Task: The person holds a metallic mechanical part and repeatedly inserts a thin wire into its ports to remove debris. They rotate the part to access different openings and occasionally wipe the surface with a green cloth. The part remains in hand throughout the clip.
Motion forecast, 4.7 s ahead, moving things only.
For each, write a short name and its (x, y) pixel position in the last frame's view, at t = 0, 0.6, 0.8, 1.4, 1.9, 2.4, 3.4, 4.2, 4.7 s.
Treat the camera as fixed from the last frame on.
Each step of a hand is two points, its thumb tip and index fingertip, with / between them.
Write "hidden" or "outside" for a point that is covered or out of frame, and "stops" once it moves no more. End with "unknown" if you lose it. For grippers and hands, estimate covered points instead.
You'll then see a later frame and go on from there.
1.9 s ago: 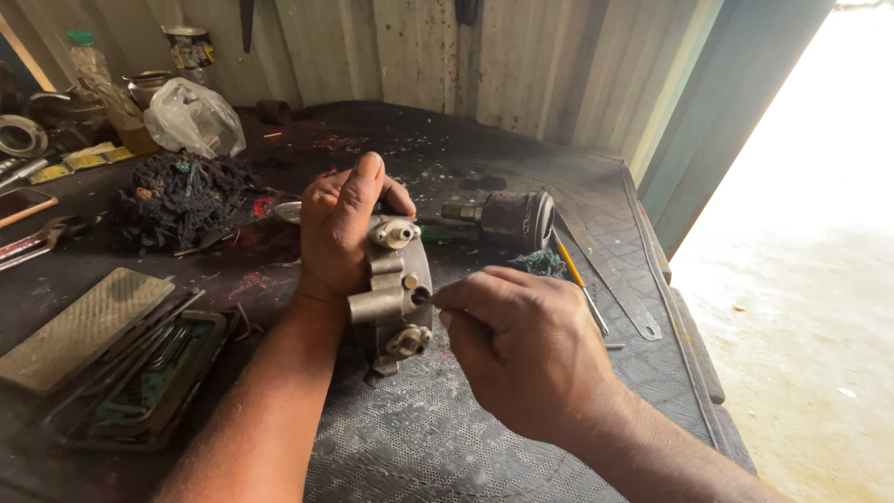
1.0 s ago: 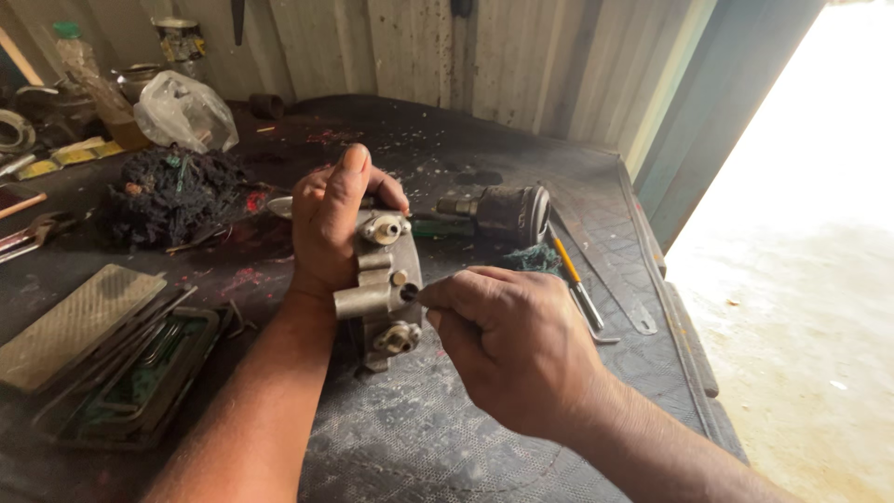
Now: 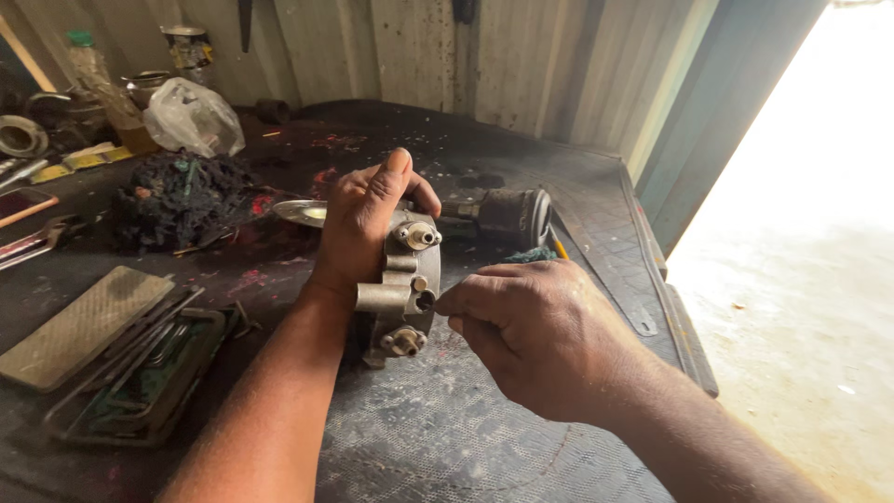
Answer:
metal mechanical part with ports: (405, 288) (432, 241) (444, 238) (455, 266) (447, 236) (451, 249) (439, 248) (430, 269) (437, 265)
left hand: (400, 152)/(429, 207) (405, 200)/(436, 215) (466, 322)/(450, 209) (445, 324)/(467, 237) (464, 298)/(463, 201) (454, 181)/(402, 230) (393, 180)/(406, 222) (413, 164)/(411, 219) (430, 156)/(407, 218)
right hand: (459, 320)/(444, 313) (473, 279)/(470, 273) (479, 279)/(477, 275) (490, 305)/(464, 294) (481, 270)/(484, 264) (464, 287)/(467, 279) (453, 280)/(447, 288) (461, 300)/(457, 292) (461, 302)/(449, 288)

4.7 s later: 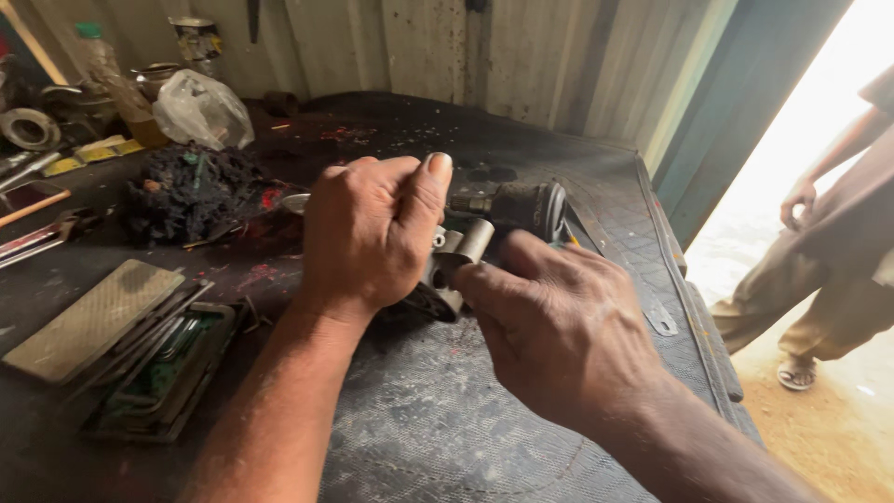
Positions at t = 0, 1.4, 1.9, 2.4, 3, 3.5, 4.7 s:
metal mechanical part with ports: (450, 261) (430, 263) (436, 262) (432, 260) (427, 255) (423, 254) (438, 256)
left hand: (444, 150)/(419, 213) (409, 151)/(409, 211) (418, 153)/(413, 209) (413, 151)/(409, 210) (399, 151)/(403, 209) (394, 150)/(399, 206) (421, 153)/(408, 214)
right hand: (475, 300)/(462, 286) (480, 299)/(489, 300) (456, 307)/(463, 296) (460, 288)/(468, 284) (473, 299)/(454, 289) (477, 295)/(451, 288) (475, 279)/(464, 276)

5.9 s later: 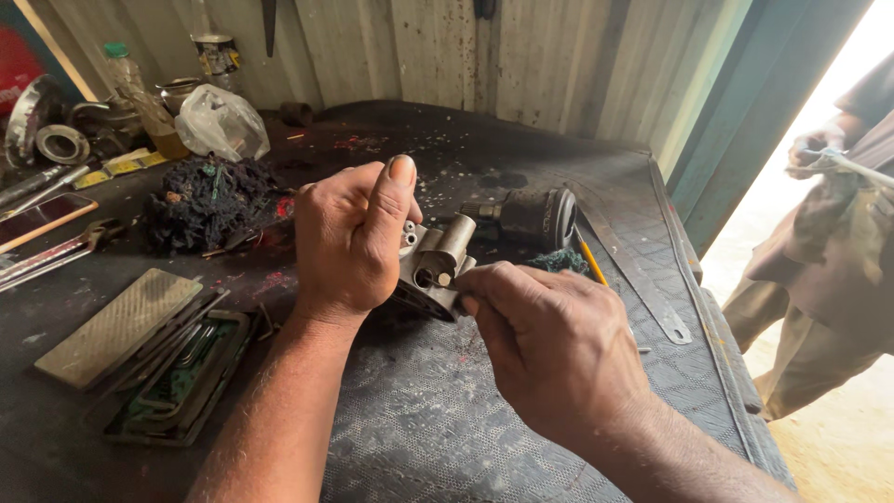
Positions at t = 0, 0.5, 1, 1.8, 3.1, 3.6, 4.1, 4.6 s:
metal mechanical part with ports: (433, 263) (443, 270) (440, 269) (449, 273) (426, 267) (440, 272) (456, 287) (437, 279)
thin wire: hidden hidden hidden hidden (463, 284) (487, 275) (478, 284) (469, 293)
left hand: (402, 162)/(411, 215) (430, 166)/(421, 225) (423, 162)/(418, 221) (441, 168)/(422, 228) (372, 154)/(408, 202) (397, 156)/(423, 206) (432, 171)/(444, 217) (402, 162)/(422, 209)
right hand: (468, 301)/(464, 291) (469, 302)/(465, 288) (474, 295)/(482, 290) (482, 313)/(488, 307) (518, 279)/(489, 268) (531, 264)/(521, 242) (494, 290)/(479, 250) (495, 285)/(475, 286)

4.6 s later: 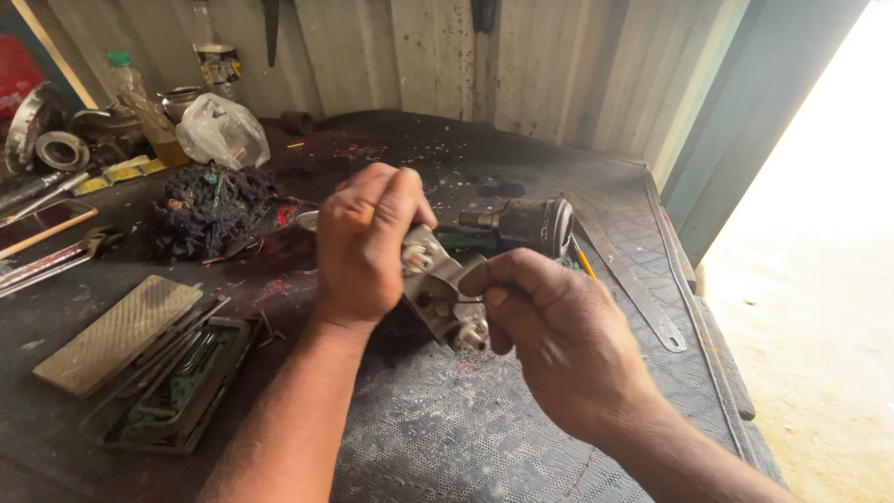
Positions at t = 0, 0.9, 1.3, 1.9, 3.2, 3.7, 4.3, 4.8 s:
metal mechanical part with ports: (437, 286) (439, 277) (443, 269) (437, 267) (445, 273) (446, 270) (439, 280) (441, 286)
thin wire: (468, 300) hidden hidden hidden hidden hidden (517, 233) hidden
left hand: (404, 172)/(423, 217) (398, 166)/(418, 221) (382, 163)/(411, 215) (370, 160)/(404, 217) (388, 165)/(412, 214) (393, 163)/(416, 213) (407, 172)/(417, 202) (407, 173)/(416, 217)
right hand: (495, 293)/(474, 294) (473, 319)/(460, 312) (463, 324)/(454, 314) (467, 324)/(450, 304) (493, 308)/(478, 295) (486, 338)/(452, 301) (585, 257)/(554, 243) (515, 301)/(502, 289)

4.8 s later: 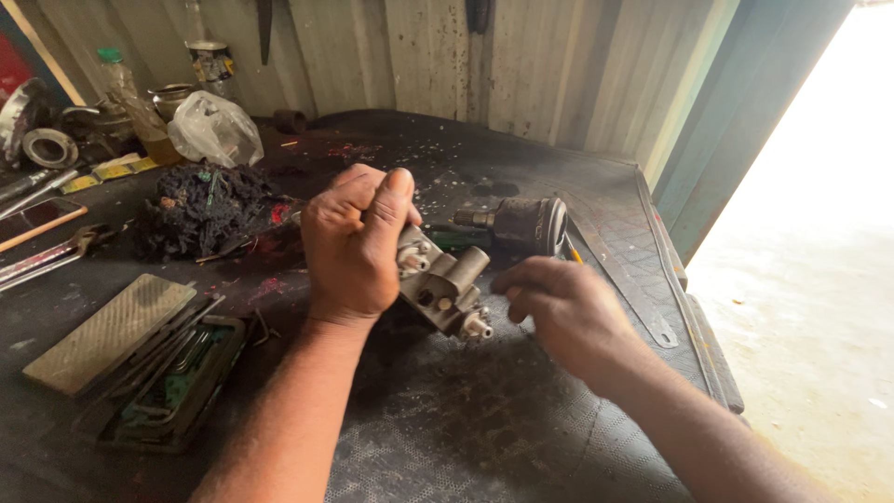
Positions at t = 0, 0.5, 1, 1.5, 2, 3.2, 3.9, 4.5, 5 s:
metal mechanical part with ports: (437, 284) (395, 200) (402, 242) (422, 255) (452, 234) (359, 223) (364, 234) (383, 247) (384, 259)
green cloth wad: (552, 277) (552, 277) (552, 277) (545, 280) (423, 253) (423, 400) (415, 328) (407, 262) (351, 431)
left hand: (404, 171)/(412, 215) (546, 289)/(495, 281) (321, 147)/(342, 193) (362, 165)/(364, 221) (392, 162)/(379, 222) (227, 134)/(272, 199) (218, 122)/(270, 193) (314, 118)/(349, 205) (288, 132)/(324, 207)
right hand: (509, 299)/(496, 288) (552, 267)/(535, 258) (540, 272)/(521, 257) (537, 292)/(538, 259) (464, 280)/(472, 257) (446, 399)/(433, 397) (492, 266)/(484, 262) (432, 289)/(425, 258) (386, 457)/(389, 425)

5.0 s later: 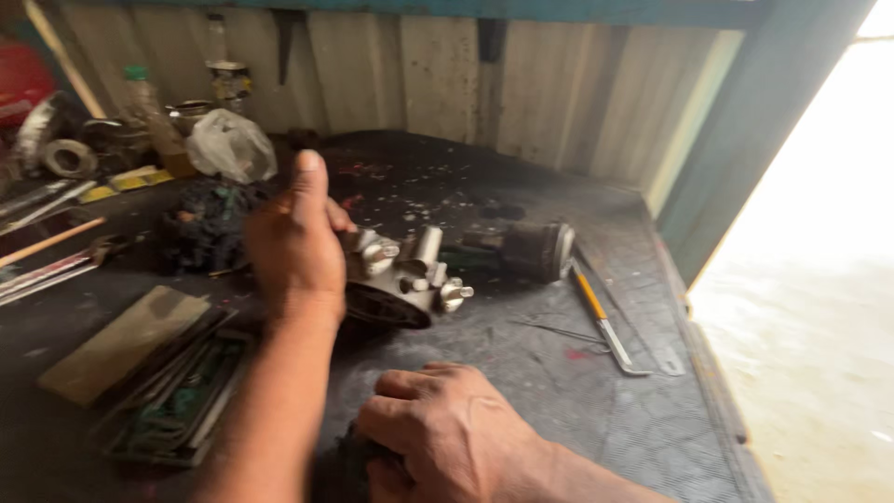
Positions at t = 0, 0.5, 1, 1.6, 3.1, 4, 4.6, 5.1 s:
metal mechanical part with ports: (394, 278) (411, 289) (408, 287) (422, 268) (418, 289) (421, 289) stops
thin wire: (562, 331) (562, 331) (562, 331) (562, 331) (562, 331) (562, 331) (544, 293) (532, 265)
green cloth wad: (358, 450) (338, 443) (339, 441) (421, 305) (481, 349) stops
left hand: (308, 154)/(338, 226) (344, 162)/(358, 242) (333, 159)/(354, 238) (374, 164)/(361, 246) (353, 154)/(372, 238) (356, 151)/(374, 237) (357, 148)/(376, 230) (367, 155)/(378, 237)
right hand: (391, 478)/(395, 446) (362, 487)/(367, 472) (357, 444)/(355, 430) (456, 321)/(445, 300) (594, 357)/(601, 348) (571, 300)/(551, 288) (573, 335)/(581, 339) (581, 288)/(580, 278)

